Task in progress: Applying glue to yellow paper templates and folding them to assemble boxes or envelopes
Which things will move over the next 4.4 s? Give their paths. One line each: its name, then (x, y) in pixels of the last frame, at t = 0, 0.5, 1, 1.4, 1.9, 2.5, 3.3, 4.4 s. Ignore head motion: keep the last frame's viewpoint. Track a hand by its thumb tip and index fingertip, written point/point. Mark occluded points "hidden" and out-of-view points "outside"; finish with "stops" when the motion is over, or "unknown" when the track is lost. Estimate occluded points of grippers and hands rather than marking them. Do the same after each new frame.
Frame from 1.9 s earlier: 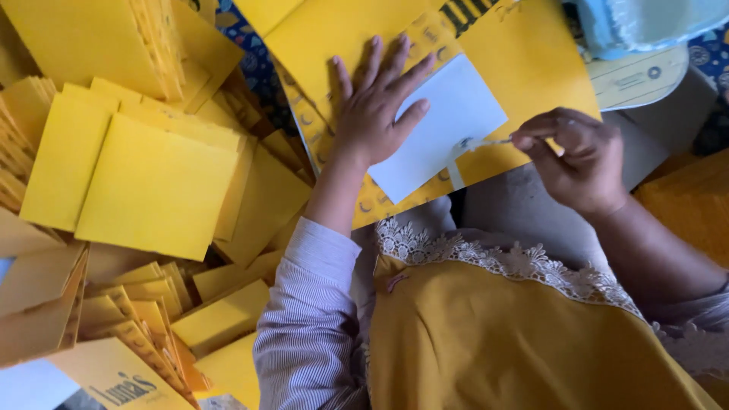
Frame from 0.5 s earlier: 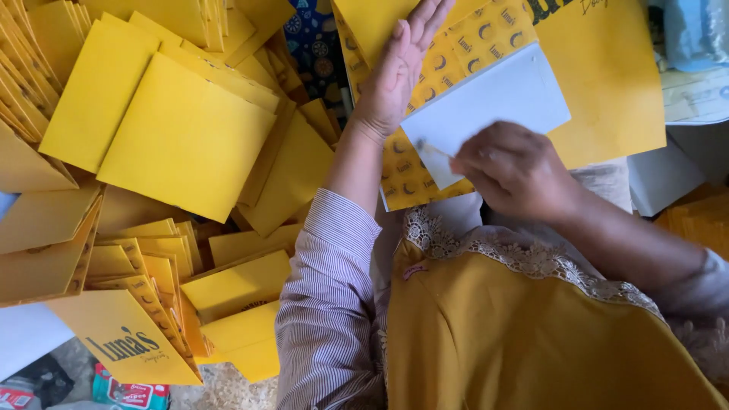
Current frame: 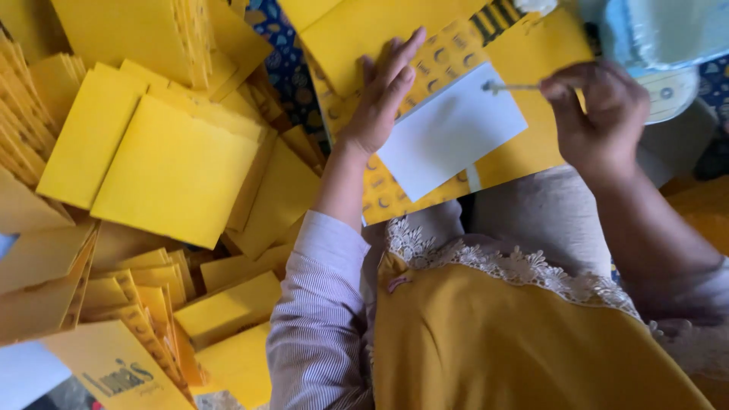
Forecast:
small glue stick applicator: (515, 87) (517, 92) (523, 70) (546, 134) (452, 194) (576, 139) outside outside
folded yellow paper bag: (393, 63) (398, 62) (396, 57) (398, 61) (397, 65) (415, 46) (428, 41) (428, 38)
left hand: (408, 76)/(423, 36) (410, 76)/(424, 33) (412, 75)/(423, 32) (413, 78)/(427, 34) (410, 81)/(421, 34) (414, 76)/(428, 35) (421, 82)/(427, 40) (420, 86)/(426, 42)
right hand: (546, 86)/(554, 91) (547, 92)/(545, 92) (545, 71)/(550, 68) (580, 144)/(579, 141) (479, 206)/(476, 204) (581, 160)/(590, 149) outside outside

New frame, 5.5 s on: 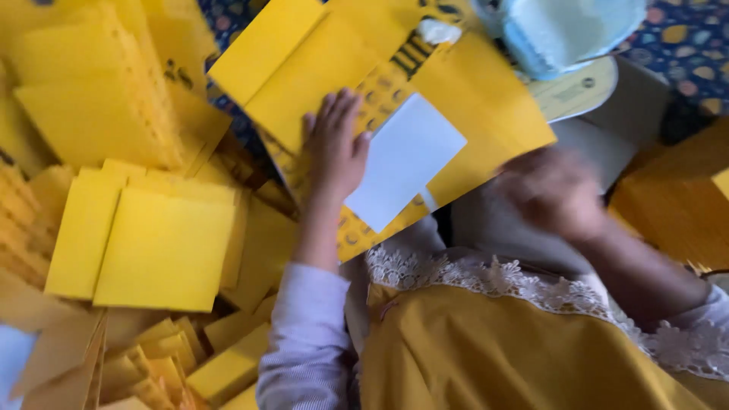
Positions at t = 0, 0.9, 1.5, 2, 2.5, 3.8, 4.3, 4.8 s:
folded yellow paper bag: (333, 97) (326, 107) (335, 112) (314, 108) (295, 100) (301, 94) (294, 101) (297, 103)
left hand: (365, 134)/(359, 98) (357, 141)/(344, 102) (331, 134)/(329, 111) (322, 125)/(321, 102) (245, 104)/(282, 78) (320, 146)/(284, 84) (335, 129)/(302, 106) (338, 138)/(297, 111)
right hand: (501, 180)/(507, 177) (458, 136)/(460, 100) (453, 102)/(449, 82) (471, 77)/(447, 50) (356, 159)/(338, 107) (314, 130)/(298, 80) (330, 91)/(306, 66) (326, 126)/(308, 68)

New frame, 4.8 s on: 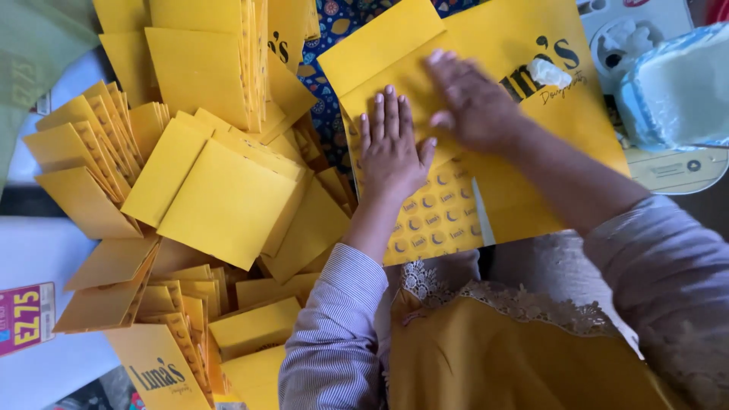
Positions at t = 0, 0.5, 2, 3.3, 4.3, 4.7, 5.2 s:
folded yellow paper bag: (404, 91) (408, 85) (408, 84) (409, 80) (418, 82) (412, 80) (413, 85)
left hand: (430, 136)/(398, 98) (435, 133)/(367, 100) (377, 130)/(364, 122) (397, 105)/(367, 78) (393, 99)/(361, 79) (394, 101)/(342, 82) (381, 107)/(320, 97)
right hand: (428, 123)/(430, 60) (422, 92)/(460, 23) (457, 67)/(467, 22) (401, 88)/(420, 36) (381, 102)/(388, 46) (407, 74)/(433, 18) (430, 60)/(447, 10)

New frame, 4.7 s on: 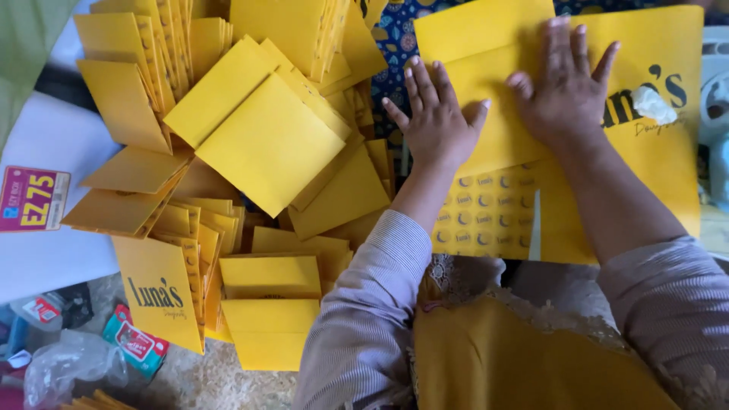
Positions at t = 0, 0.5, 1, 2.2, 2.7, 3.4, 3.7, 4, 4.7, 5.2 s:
folded yellow paper bag: (492, 85) (490, 91) (492, 84) (507, 77) (371, 88) (348, 126) stops
left hand: (484, 99)/(434, 64) (468, 101)/(407, 73) (463, 104)/(434, 91) (491, 142)/(444, 94) (324, 164)/(267, 146) (471, 194)/(465, 154) (504, 214)/(507, 170) (602, 243)/(630, 199) (661, 271)/(699, 249) (726, 332)/outside
right hand: (510, 76)/(551, 27) (532, 70)/(567, 23) (523, 89)/(587, 14) unknown

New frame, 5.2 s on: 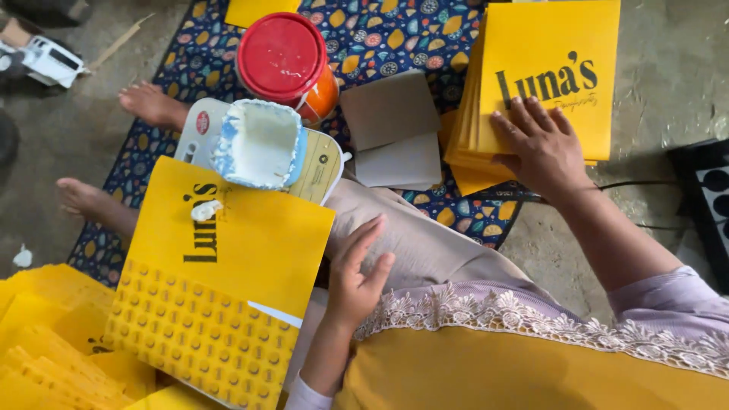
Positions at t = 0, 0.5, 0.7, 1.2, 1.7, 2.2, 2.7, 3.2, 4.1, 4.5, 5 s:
bunch of flat yellow paper bags: (549, 77) (485, 100) (347, 203) (264, 320) (207, 293) (223, 292) (210, 300) (210, 300) (214, 300) (224, 340) (231, 371)
left hand: (391, 257)/(382, 224) (391, 261)/(358, 209) (237, 310)/(128, 330) (234, 382)/(194, 371) (227, 349)/(184, 366) (205, 354)/(158, 382) outside outside/(241, 402) (203, 391)/(181, 391) (196, 381)/(170, 387) (201, 365)/(185, 329)
right hand: (494, 160)/(494, 113) (532, 206)/(548, 205) (446, 230)/(445, 213) (322, 350)/(280, 302) (279, 283)/(251, 242) (274, 262)/(253, 232) (268, 246)/(260, 228) (274, 253)/(265, 233) (272, 263)/(252, 237) (278, 335)/(265, 301) (209, 353)/(168, 324)

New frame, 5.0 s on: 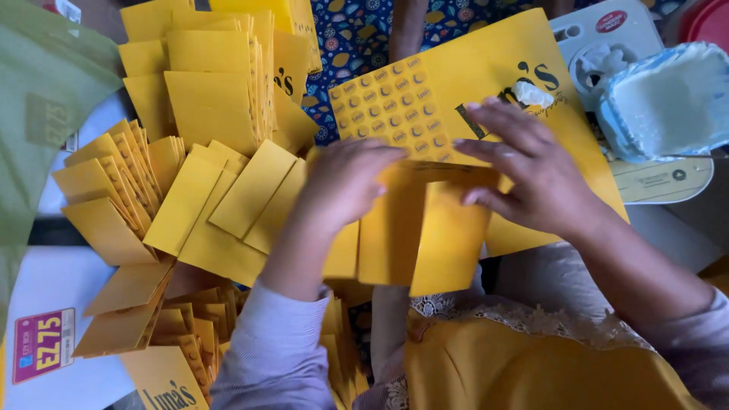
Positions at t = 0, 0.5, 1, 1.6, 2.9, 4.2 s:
bunch of flat yellow paper bags: (410, 222) (441, 150) (426, 142) (435, 159) (438, 167) (444, 151)
left hand: (379, 189)/(404, 153) (397, 171)/(365, 137) (385, 210)/(355, 167) (419, 240)/(422, 220) (443, 267)/(386, 228) (411, 143)/(397, 110)
right hand: (456, 202)/(456, 145) (516, 151)/(522, 114) (562, 173)/(519, 161) (467, 231)/(459, 195) (512, 233)/(543, 176) (673, 198)/(701, 181)

